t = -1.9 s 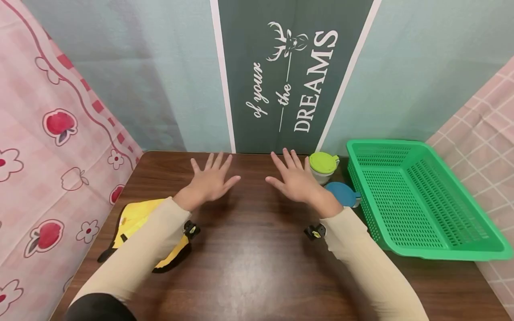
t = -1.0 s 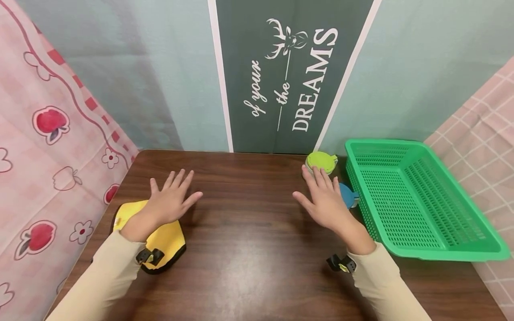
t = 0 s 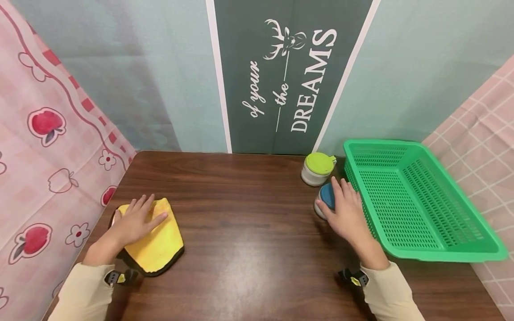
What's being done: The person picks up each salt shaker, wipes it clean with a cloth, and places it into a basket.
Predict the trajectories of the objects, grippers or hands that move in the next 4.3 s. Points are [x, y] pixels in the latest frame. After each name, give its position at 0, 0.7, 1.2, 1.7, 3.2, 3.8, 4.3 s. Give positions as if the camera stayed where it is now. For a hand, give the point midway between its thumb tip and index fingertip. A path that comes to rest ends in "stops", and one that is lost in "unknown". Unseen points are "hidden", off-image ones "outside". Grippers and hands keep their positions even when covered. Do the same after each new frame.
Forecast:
yellow cleaning cloth: [150, 238] [150, 238] [150, 238] [151, 239] [155, 238] [159, 236] [165, 232]
salt shaker with blue lid: [329, 200] [326, 202] [318, 204] stops
right hand: [333, 191] [330, 197] [327, 197] [342, 196] [349, 202] [348, 206] [351, 208]

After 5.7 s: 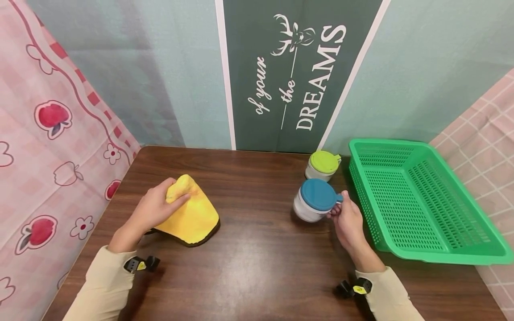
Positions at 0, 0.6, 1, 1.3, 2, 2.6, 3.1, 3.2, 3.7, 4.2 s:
yellow cleaning cloth: [191, 212] [203, 205] [213, 201] [223, 200] [241, 204] [245, 209] [245, 213] [244, 214] [244, 217] [245, 220]
salt shaker with blue lid: [314, 200] [304, 197] [300, 196] [296, 195] [284, 192] stops
left hand: [187, 193] [199, 186] [210, 183] [222, 183] [243, 188] [260, 191] [257, 194] [257, 194] [257, 197] [258, 200]
right hand: [351, 202] [341, 197] [335, 196] [331, 195] [318, 192] [313, 192] stops

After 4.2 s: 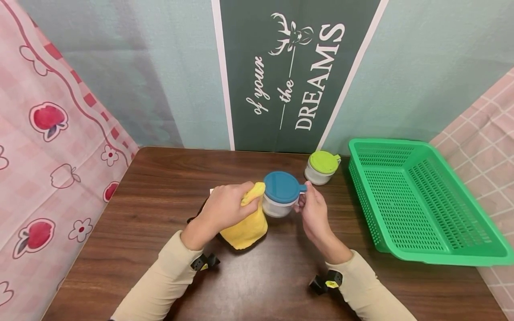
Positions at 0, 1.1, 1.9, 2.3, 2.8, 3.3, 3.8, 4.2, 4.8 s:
yellow cleaning cloth: [243, 222] [251, 227] [268, 236] [271, 234] [272, 234] [267, 235] [255, 231] [244, 226] [241, 218]
left hand: [256, 201] [266, 207] [287, 214] [292, 213] [292, 213] [286, 214] [273, 210] [260, 206] [255, 197]

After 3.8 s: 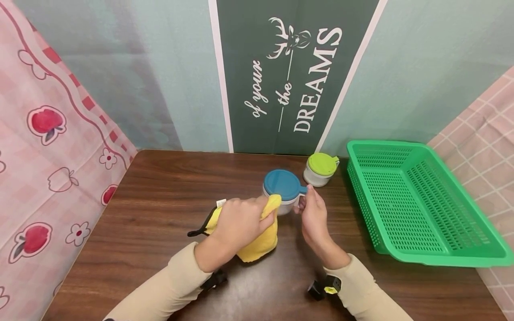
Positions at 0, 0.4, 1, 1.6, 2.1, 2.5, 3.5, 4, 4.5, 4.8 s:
yellow cleaning cloth: [254, 234] [243, 229] [240, 221] [240, 217] [241, 218] [242, 221] [249, 231] [256, 236] [263, 241] [268, 242]
left hand: [272, 212] [259, 209] [254, 199] [254, 193] [255, 197] [257, 200] [267, 209] [276, 215] [282, 219] [288, 222]

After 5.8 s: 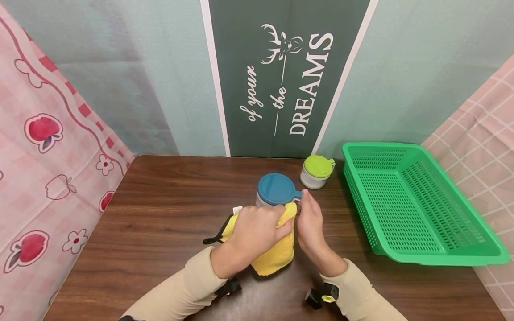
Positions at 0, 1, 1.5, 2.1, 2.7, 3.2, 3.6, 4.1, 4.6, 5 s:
yellow cleaning cloth: [268, 245] [262, 246] [256, 246] [250, 243] [244, 237] [242, 231] [240, 224] [239, 223] [241, 229] [247, 235]
left hand: [288, 223] [281, 225] [275, 223] [268, 218] [258, 214] [254, 207] [252, 199] [252, 199] [256, 206] [264, 211]

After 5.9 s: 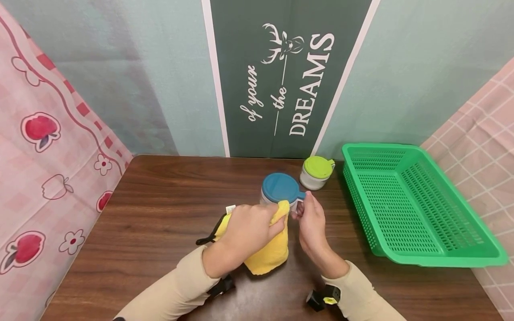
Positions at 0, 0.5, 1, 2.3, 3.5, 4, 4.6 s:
yellow cleaning cloth: [262, 244] [270, 248] [274, 248] [251, 242] [239, 223] [237, 219] [234, 213]
salt shaker with blue lid: [279, 192] [279, 192] [280, 192] [284, 196] [282, 203] stops
left hand: [280, 222] [290, 225] [293, 224] [268, 216] [254, 200] [253, 198] [256, 193]

